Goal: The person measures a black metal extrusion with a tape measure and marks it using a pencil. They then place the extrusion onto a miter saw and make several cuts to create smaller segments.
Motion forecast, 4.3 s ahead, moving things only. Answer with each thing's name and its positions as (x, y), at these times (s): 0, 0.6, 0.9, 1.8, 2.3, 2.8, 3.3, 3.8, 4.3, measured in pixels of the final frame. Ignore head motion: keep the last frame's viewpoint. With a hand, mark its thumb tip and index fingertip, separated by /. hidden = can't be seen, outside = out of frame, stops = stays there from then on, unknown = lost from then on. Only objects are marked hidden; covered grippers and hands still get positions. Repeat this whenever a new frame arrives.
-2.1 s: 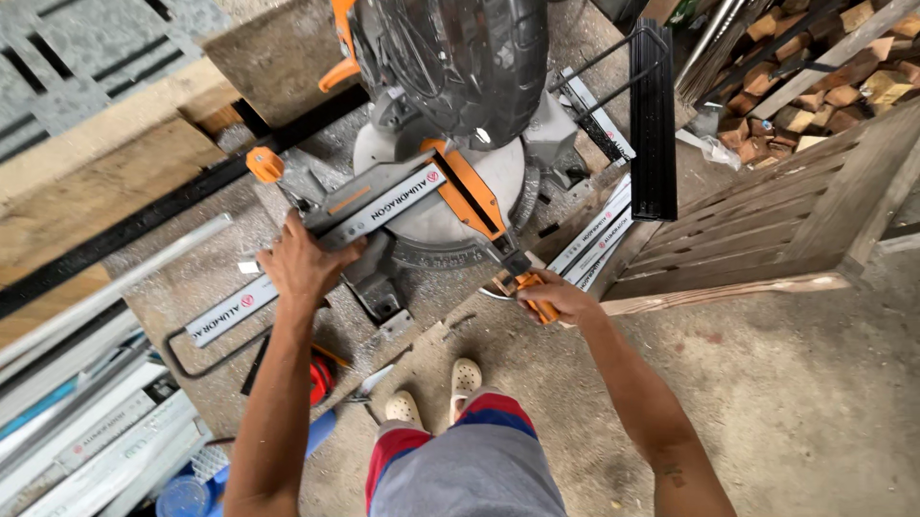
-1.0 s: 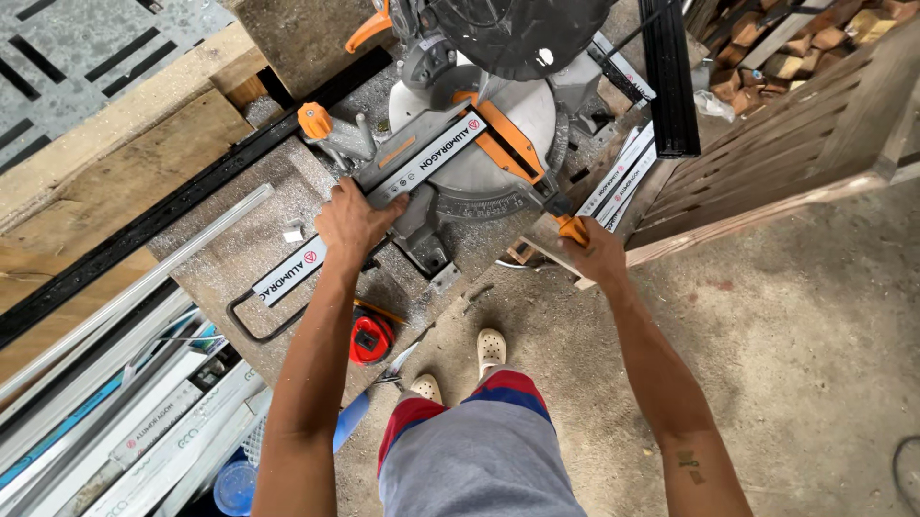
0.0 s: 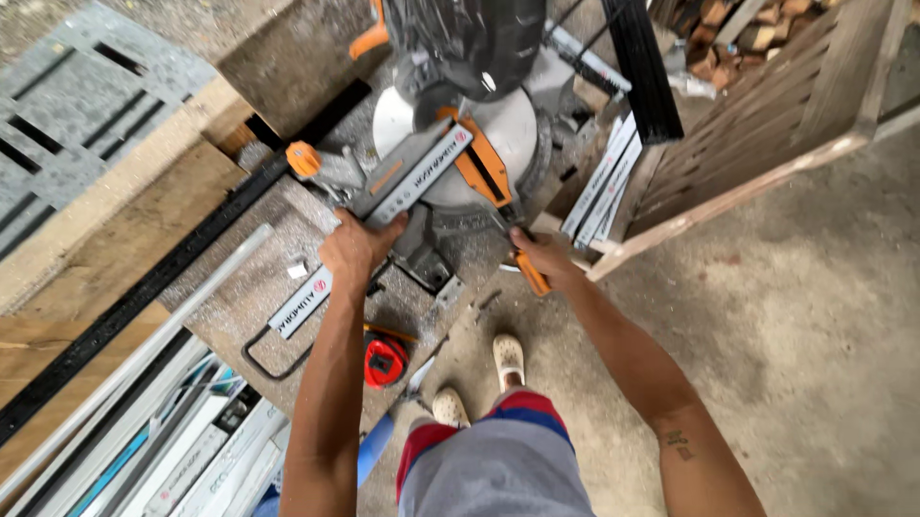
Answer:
black metal extrusion with white label film: (374, 227) (369, 230) (370, 228) (367, 232) (363, 234) (360, 244) (352, 301) (388, 299) (384, 281)
orange and grey miter saw: (467, 57) (476, 74) (473, 71) (477, 58) (477, 44) (476, 19) stops
left hand: (406, 219)/(333, 218) (407, 222)/(335, 224) (404, 220)/(334, 223) (403, 223)/(337, 226) (403, 222)/(336, 226) (398, 238)/(337, 239) (363, 328)/(313, 319) (389, 329)/(333, 312) (397, 302)/(349, 290)
right hand: (513, 230)/(513, 252) (464, 248)/(475, 262) (454, 252)/(474, 258) (442, 299)/(462, 287) (444, 299)/(473, 282) (460, 295)/(476, 277) (476, 254)/(480, 216) (502, 253)/(509, 212) (488, 197)/(493, 180)

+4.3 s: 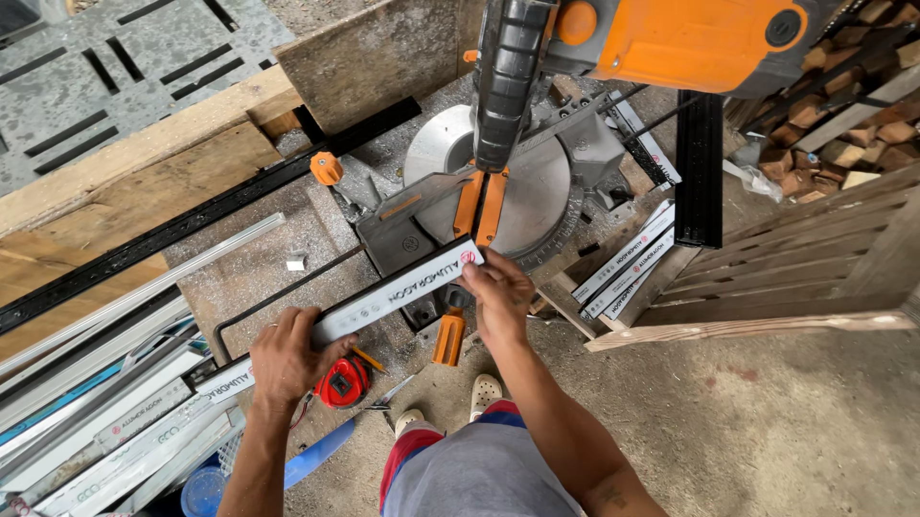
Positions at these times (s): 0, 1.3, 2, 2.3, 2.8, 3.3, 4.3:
black metal extrusion with white label film: (345, 320) (366, 256) (355, 254) (358, 254) (343, 254) (346, 249) (348, 243)
orange and grey miter saw: (510, 86) (555, 95) (531, 148) (515, 163) (461, 168) (453, 170) (450, 165)
left hand: (355, 341)/(316, 315) (393, 260)/(351, 265) (385, 254)/(347, 259) (386, 256)/(352, 259) (383, 256)/(341, 254) (382, 253)/(346, 253) (382, 246)/(346, 245)
right hand: (470, 268)/(479, 254) (624, 192)/(620, 176) (612, 215)/(615, 175) (578, 235)/(582, 191) (537, 253)/(558, 212) (540, 265)/(557, 222) (553, 258)/(565, 214)

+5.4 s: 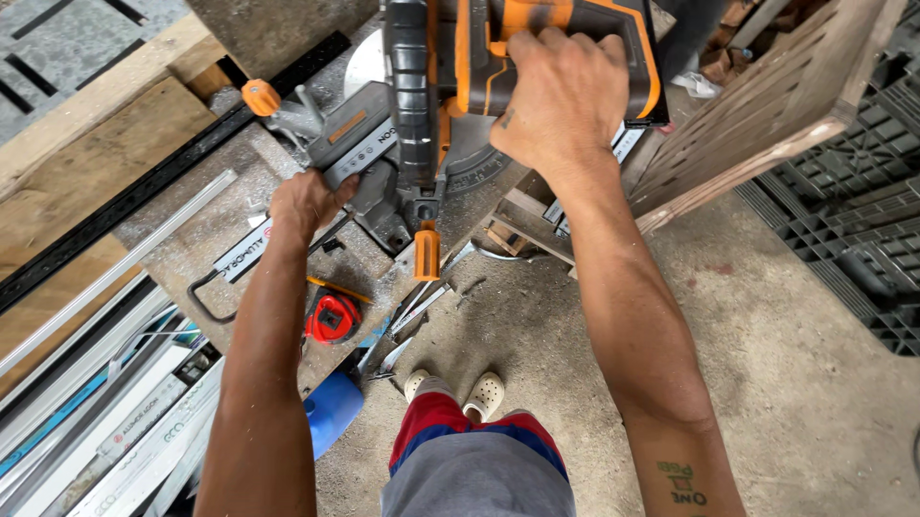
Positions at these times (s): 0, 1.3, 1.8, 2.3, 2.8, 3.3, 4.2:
orange and grey miter saw: (417, 86) (416, 63) (417, 63) (415, 66) (416, 72) (416, 76) (413, 80)
right hand: (513, 116)/(525, 71) (504, 129)/(514, 83) (503, 133)/(511, 88) (499, 142)/(508, 94) (497, 144)/(508, 97) (493, 147)/(503, 101) (493, 151)/(499, 106)

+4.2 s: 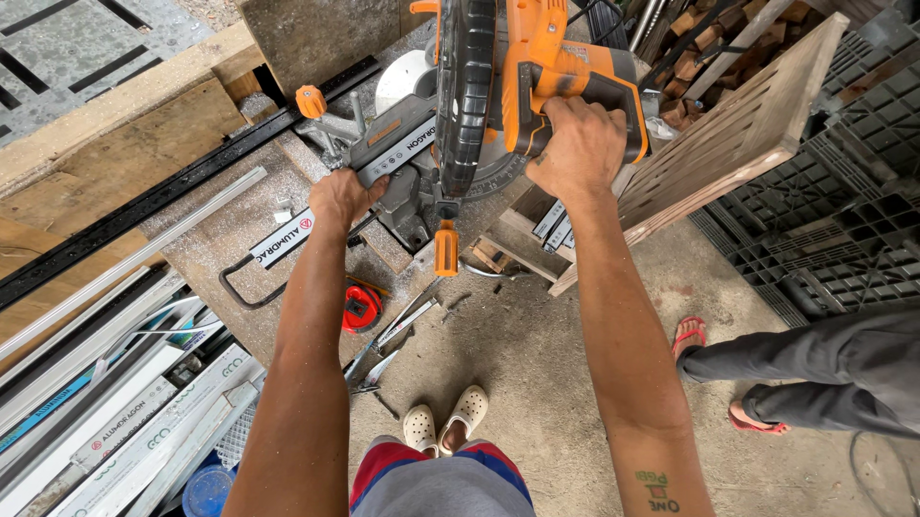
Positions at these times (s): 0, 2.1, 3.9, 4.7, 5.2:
black metal extrusion with white label film: (356, 182) (374, 317) (361, 314) (388, 311) (407, 314)
orange and grey miter saw: (467, 98) (506, 5) (502, 17) stops
left hand: (390, 179)/(350, 204) (370, 349)/(361, 327) (347, 349)/(359, 313) (360, 351)/(392, 362) (372, 354)/(401, 356)
right hand: (540, 156)/(550, 118) outside unknown

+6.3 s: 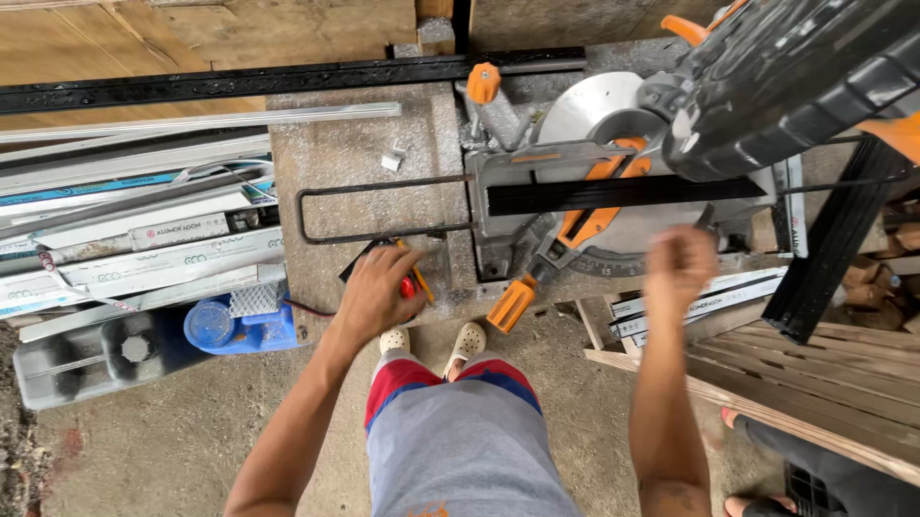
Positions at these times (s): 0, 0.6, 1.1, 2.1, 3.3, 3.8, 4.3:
red tape measure: (400, 287) (335, 305) (458, 303) (445, 202) (440, 214) (449, 217) (449, 219)
yellow-orange pencil: (417, 273) (399, 264) (562, 293) (743, 205) (542, 221) (519, 217) (518, 216)
left hand: (429, 292)/(423, 243) (319, 317)/(337, 269) (459, 335)/(486, 273) (462, 231)/(463, 194) stops
right hand: (654, 234)/(662, 232) (414, 288)/(418, 264) (535, 303)/(548, 293) (705, 191)/(701, 206) (523, 218)/(522, 208) (498, 214)/(501, 208) (498, 212)/(500, 206)

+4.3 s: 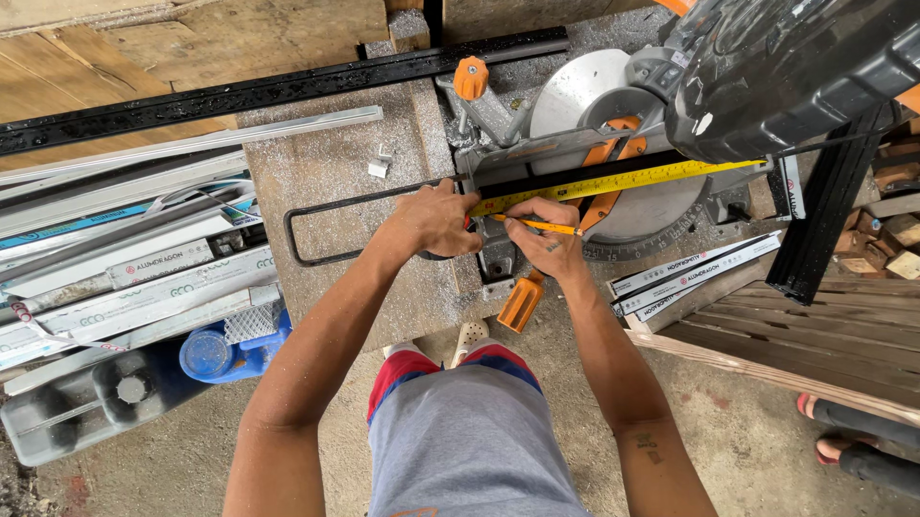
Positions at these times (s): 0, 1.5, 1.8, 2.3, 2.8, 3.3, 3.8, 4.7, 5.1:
black metal extrusion with white label film: (614, 169) (614, 169) (614, 169) (613, 285) (480, 210) (472, 181) (468, 175) (485, 174) (485, 175)
red tape measure: (454, 227) (390, 320) (366, 306) stops
yellow-orange pencil: (538, 224) (420, 280) (419, 277) stops
orange and grey miter saw: (776, 83) (776, 83) (776, 83) (776, 83) (776, 83) (776, 83) (776, 83) (725, 158) (724, 145)
left hand: (475, 245)/(473, 201) (408, 327)/(390, 267) (436, 271)/(422, 231) (528, 389)/(552, 326) (480, 254)/(447, 222) (489, 201)/(445, 173) (486, 198)/(443, 182) (492, 197)/(447, 189) (490, 194)/(448, 188)
right hand: (511, 219)/(512, 212) (409, 293)/(419, 278) (463, 282)/(466, 264) (579, 347)/(574, 333) (573, 250)/(598, 223) (542, 197)/(560, 174) (851, 253)/(896, 203) (842, 286)/(879, 262) (793, 291)/(822, 279)

